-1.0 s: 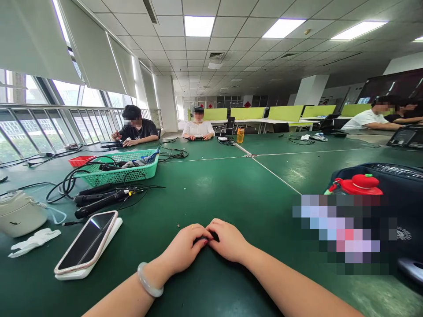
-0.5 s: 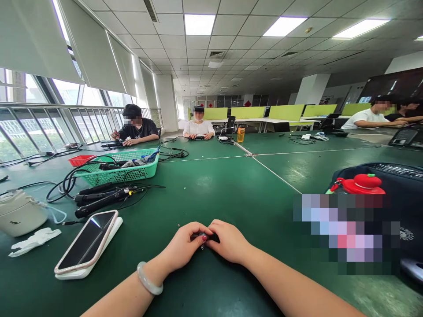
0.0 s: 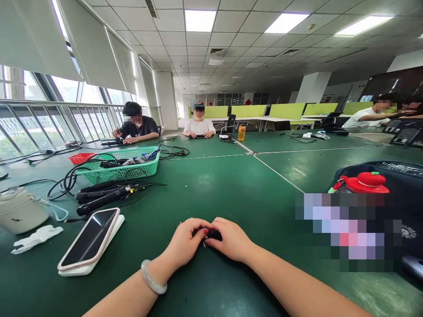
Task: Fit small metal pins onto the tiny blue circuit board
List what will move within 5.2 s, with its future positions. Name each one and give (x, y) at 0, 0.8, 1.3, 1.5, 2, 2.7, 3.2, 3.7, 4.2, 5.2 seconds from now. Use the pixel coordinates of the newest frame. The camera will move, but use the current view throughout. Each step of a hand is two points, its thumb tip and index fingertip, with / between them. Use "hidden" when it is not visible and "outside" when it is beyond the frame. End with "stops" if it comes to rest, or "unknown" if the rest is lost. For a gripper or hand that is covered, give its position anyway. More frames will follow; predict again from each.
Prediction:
left hand: (205, 229)/(212, 228) (201, 224)/(207, 223) (207, 234)/(210, 222) (208, 235)/(210, 222) (207, 237)/(214, 225) (208, 240)/(214, 222) (204, 235)/(209, 220) (204, 229)/(204, 221) (205, 227)/(203, 219) (203, 228)/(203, 223)
right hand: (206, 241)/(207, 235) (208, 242)/(206, 242) (210, 229)/(209, 231) (212, 227)/(211, 231) (211, 229)/(211, 234) (211, 232)/(212, 238) (212, 237)/(211, 240) (212, 241)/(212, 245) (213, 240)/(212, 240) (213, 235)/(212, 240)

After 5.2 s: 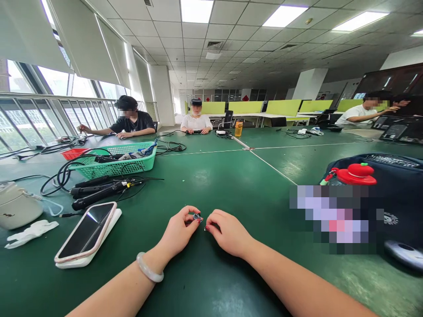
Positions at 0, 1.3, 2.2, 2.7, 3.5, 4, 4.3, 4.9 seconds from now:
left hand: (200, 219)/(200, 215) (206, 232)/(204, 223) (199, 217)/(195, 213) (200, 217)/(195, 212) (201, 220)/(195, 217) (205, 228)/(197, 222) stops
right hand: (209, 226)/(208, 231) (206, 224)/(206, 228) (204, 237)/(201, 224) (197, 243)/(193, 242) (210, 224)/(202, 227) (211, 222)/(205, 223) (209, 223)/(203, 225) (208, 223)/(202, 225)

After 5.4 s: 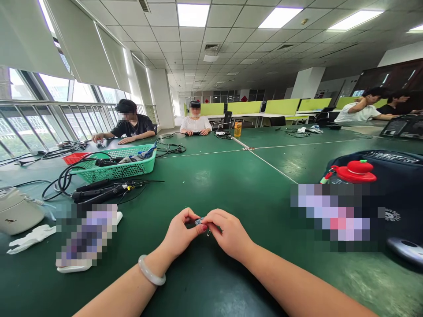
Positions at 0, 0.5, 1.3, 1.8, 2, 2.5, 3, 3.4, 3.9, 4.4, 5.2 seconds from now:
tiny blue circuit board: (199, 221) (198, 222) (198, 218) (198, 218) (200, 219) (201, 221) (201, 222) (204, 227) (203, 229) (202, 228) (200, 225)
small metal pin: (208, 234) (208, 234) (208, 234) (208, 234) (208, 234) (210, 233) (213, 232) (211, 220) hidden hidden hidden
left hand: (207, 226)/(197, 223) (207, 226)/(197, 223) (205, 220)/(200, 219) (205, 220)/(200, 215) (206, 221)/(202, 215) (206, 222)/(202, 218) (207, 224)/(202, 219) (209, 233)/(202, 226) (210, 237)/(203, 229) (209, 236)/(203, 229) (207, 227)/(210, 222)
right hand: (210, 222)/(201, 226) (211, 223)/(202, 227) (213, 227)/(210, 226) (211, 234)/(212, 237) (210, 229)/(210, 232) (214, 236)/(213, 238) (219, 229)/(219, 233) (218, 218)/(217, 223) (210, 227)/(208, 232) (209, 226)/(207, 232) (200, 234)/(206, 229)

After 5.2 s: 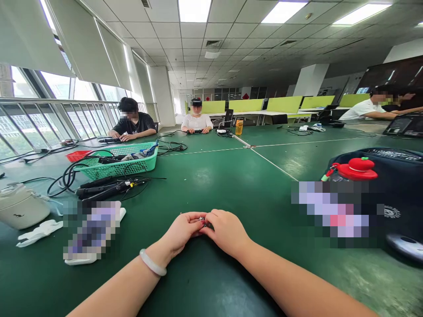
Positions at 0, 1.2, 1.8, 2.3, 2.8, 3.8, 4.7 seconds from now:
left hand: (209, 222)/(212, 218) (162, 200)/(163, 203) (204, 211)/(208, 207) (209, 217)/(213, 216) (206, 213)/(211, 212) (212, 224)/(216, 212) (208, 230)/(214, 212)
right hand: (202, 228)/(208, 224) (214, 220)/(214, 227) (214, 220)/(212, 223) (242, 261)/(226, 241) (214, 242)/(210, 235) (212, 221)/(209, 223) (209, 223)/(210, 226)

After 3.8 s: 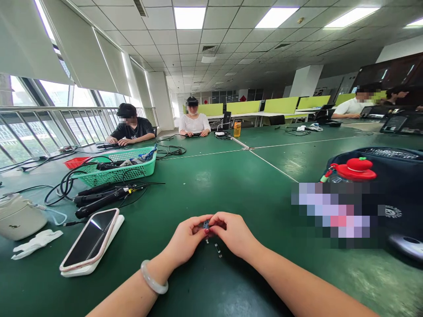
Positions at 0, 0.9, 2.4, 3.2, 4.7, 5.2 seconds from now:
tiny blue circuit board: (206, 225) (207, 227) (198, 221) (205, 230) (203, 227) (204, 226)
left hand: (212, 229)/(216, 217) (208, 236)/(213, 216) (198, 221)/(205, 216) (207, 235)/(210, 224) (205, 231)/(207, 220) (205, 231)/(207, 220)
right hand: (212, 226)/(209, 228) (209, 229)/(210, 231) (216, 232)/(213, 234) (212, 226)/(210, 231) (220, 264)/(217, 252) (221, 241)/(221, 247)

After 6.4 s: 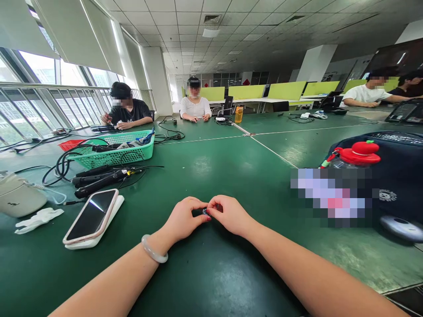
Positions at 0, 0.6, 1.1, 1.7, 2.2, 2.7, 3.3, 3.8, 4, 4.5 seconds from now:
tiny blue circuit board: (205, 212) (205, 212) (203, 208) (200, 202) (201, 204) (202, 202) (204, 208) (203, 205) (203, 205) (179, 195)
small metal pin: (218, 232) (218, 232) (218, 232) (218, 232) (218, 232) (211, 215) hidden hidden hidden hidden
left hand: (210, 218)/(213, 209) (209, 217)/(213, 208) (208, 212)/(210, 202) (203, 207)/(203, 197) (206, 209)/(207, 201) (204, 204)/(206, 197) (208, 216)/(212, 206) (207, 208)/(210, 201) (207, 206)/(209, 199) (179, 195)/(184, 190)
right hand: (209, 210)/(210, 214) (207, 210)/(209, 213) (209, 207)/(211, 209) (206, 220)/(205, 223) (209, 205)/(208, 209) (214, 213)/(212, 209) (213, 205)/(212, 209) (209, 206)/(208, 203) (207, 207)/(209, 207) (208, 204)/(210, 207)

